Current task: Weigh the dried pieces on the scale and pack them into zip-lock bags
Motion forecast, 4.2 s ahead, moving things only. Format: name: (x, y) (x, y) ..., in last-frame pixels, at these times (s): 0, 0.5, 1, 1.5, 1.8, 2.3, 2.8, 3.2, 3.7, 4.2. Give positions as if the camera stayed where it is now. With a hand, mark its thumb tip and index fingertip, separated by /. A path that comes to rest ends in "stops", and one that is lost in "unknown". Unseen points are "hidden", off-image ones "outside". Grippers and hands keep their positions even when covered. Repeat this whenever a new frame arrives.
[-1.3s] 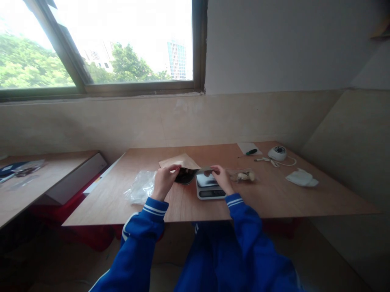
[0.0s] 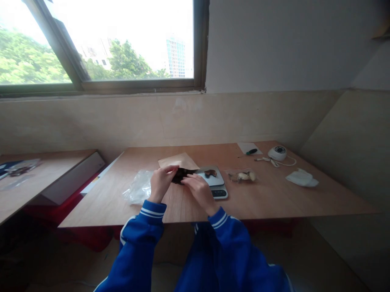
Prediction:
left hand: (176, 169)/(178, 167) (174, 169)/(175, 166) (175, 171)/(176, 168) (175, 174)/(177, 171) (174, 172)/(175, 169) (170, 168)/(172, 167) (163, 168)/(165, 166) (166, 169)/(167, 167) (167, 175)/(170, 173) (169, 177)/(172, 175)
right hand: (187, 183)/(180, 182) (211, 182)/(204, 180) (178, 183)/(170, 178) (179, 181)/(174, 173) (181, 183)/(177, 176) (200, 193)/(196, 185) (200, 174)/(199, 173) (193, 185)/(187, 179) (173, 183)/(168, 177) (173, 183)/(169, 181)

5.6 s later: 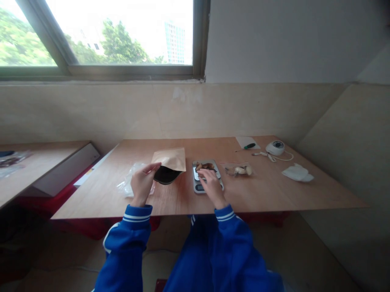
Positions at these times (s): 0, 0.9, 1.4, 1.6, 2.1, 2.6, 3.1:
clear zip-lock bag with red seal: hidden hidden hidden hidden (145, 175) (158, 175) (189, 182)
left hand: (157, 167)/(158, 164) (161, 165)/(162, 163) (168, 170)/(169, 168) (170, 172)/(171, 172) (152, 181)/(151, 181) (159, 180)/(157, 177) (180, 184)/(182, 184)
right hand: (201, 177)/(195, 172) (182, 201)/(174, 207) (181, 216)/(170, 222) (184, 218)/(172, 223) (187, 217)/(175, 220) (192, 199)/(186, 193) (210, 186)/(205, 193)

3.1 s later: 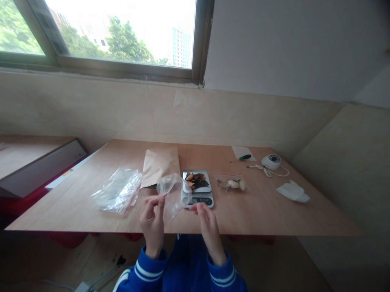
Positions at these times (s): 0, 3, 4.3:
clear zip-lock bag with red seal: (175, 196) (174, 202) (181, 211)
bunch of brown dried pieces: (196, 181) (178, 186) (182, 210)
left hand: (163, 200)/(166, 198) (164, 197)/(165, 190) (166, 190)/(169, 191)
right hand: (198, 203)/(191, 210) (178, 190)/(173, 181) unknown

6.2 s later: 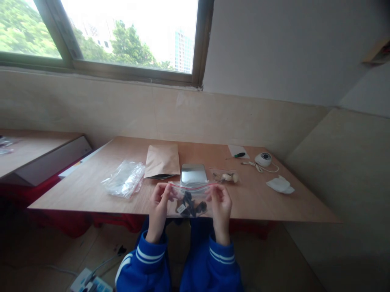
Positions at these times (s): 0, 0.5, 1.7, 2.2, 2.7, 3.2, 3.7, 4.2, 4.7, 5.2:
bunch of brown dried pieces: (190, 204) (190, 203) (190, 206) (194, 205) (194, 205) (186, 203) (186, 205) (183, 205) stops
left hand: (170, 186)/(171, 191) (168, 187)/(169, 190) (176, 189)/(176, 191) (174, 191)/(172, 192) (176, 188)/(176, 190) (170, 187)/(170, 188) (169, 189)/(167, 190) (164, 191)/(165, 191) (170, 194)/(169, 196) (168, 194)/(169, 192)
right hand: (212, 186)/(211, 188) (216, 189)/(212, 189) (207, 189)/(204, 192) (215, 189)/(211, 191) (213, 189)/(208, 188) (203, 192)/(200, 193) (202, 190)/(201, 192) (196, 193)/(196, 192) (195, 191)/(194, 193) (193, 193)/(191, 189)

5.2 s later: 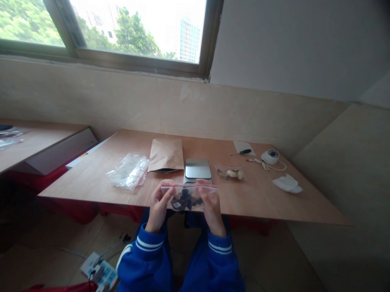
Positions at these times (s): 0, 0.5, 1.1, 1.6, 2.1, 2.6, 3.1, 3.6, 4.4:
clear zip-lock bag with red seal: (188, 197) (188, 198) (187, 199) (187, 200) (186, 197) (185, 197) (186, 197) (232, 185) (229, 179)
bunch of brown dried pieces: (186, 199) (187, 198) (185, 202) (186, 201) (185, 202) (183, 202) (185, 201) (230, 188) (232, 181)
left hand: (172, 188)/(173, 186) (178, 191)/(178, 193) (179, 189)/(178, 188) (183, 191)/(181, 191) (185, 190)/(183, 190) (184, 187)/(183, 190) (185, 187)/(185, 187) (165, 183)/(169, 183) (161, 172)/(165, 164)
right hand: (198, 188)/(196, 183) (197, 189)/(196, 190) (196, 190)/(191, 189) (193, 189)/(192, 190) (190, 188)/(194, 178) (188, 185)/(192, 182) (190, 185)/(197, 183) (239, 175)/(246, 177) (212, 177)/(218, 170)

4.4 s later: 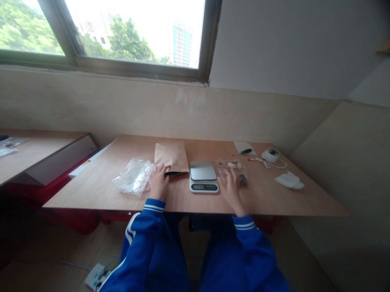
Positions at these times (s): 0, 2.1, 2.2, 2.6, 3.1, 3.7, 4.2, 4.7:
left hand: (167, 175)/(171, 167) (173, 169)/(177, 167) (172, 168)/(176, 167) (173, 166)/(177, 165) (170, 166)/(173, 166) (166, 172)/(170, 173) (158, 167)/(162, 166) (159, 168)/(163, 167)

